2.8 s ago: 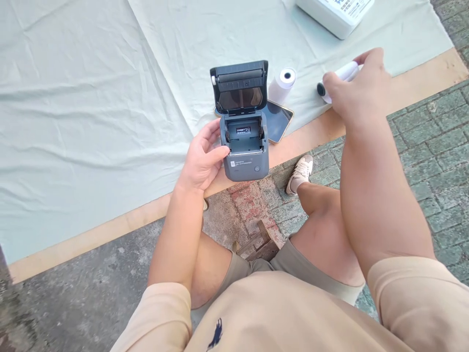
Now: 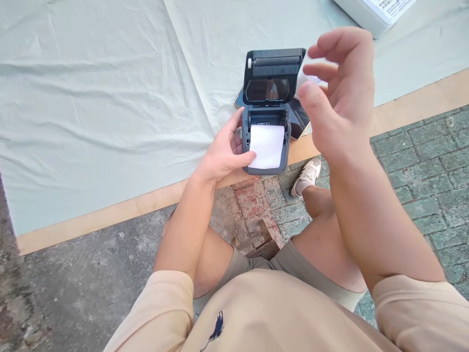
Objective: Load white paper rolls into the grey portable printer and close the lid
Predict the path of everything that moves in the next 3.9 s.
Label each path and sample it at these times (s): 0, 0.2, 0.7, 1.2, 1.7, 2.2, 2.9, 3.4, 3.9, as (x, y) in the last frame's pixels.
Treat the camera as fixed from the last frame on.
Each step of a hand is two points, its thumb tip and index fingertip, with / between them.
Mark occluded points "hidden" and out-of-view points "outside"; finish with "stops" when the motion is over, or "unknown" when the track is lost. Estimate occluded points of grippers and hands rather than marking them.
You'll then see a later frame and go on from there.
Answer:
grey portable printer: (267, 129) (267, 130) (265, 138) (267, 139) (265, 140) (265, 131) (265, 127) stops
white paper roll: (267, 141) (267, 142) (265, 156) (268, 157) (268, 158) (265, 135) (266, 135) (428, 44) (349, 72)
left hand: (261, 156)/(256, 109) (261, 158)/(255, 110) (247, 130)/(252, 110) (247, 135)/(246, 111) (250, 134)/(246, 111) (252, 129)/(246, 111) (253, 134)/(245, 107) (254, 128)/(246, 107) (254, 128)/(245, 105)
right hand: (302, 88)/(313, 56) (295, 89)/(291, 61) (267, 139)/(262, 109) (277, 149)/(269, 114) (273, 148)/(271, 110) unknown

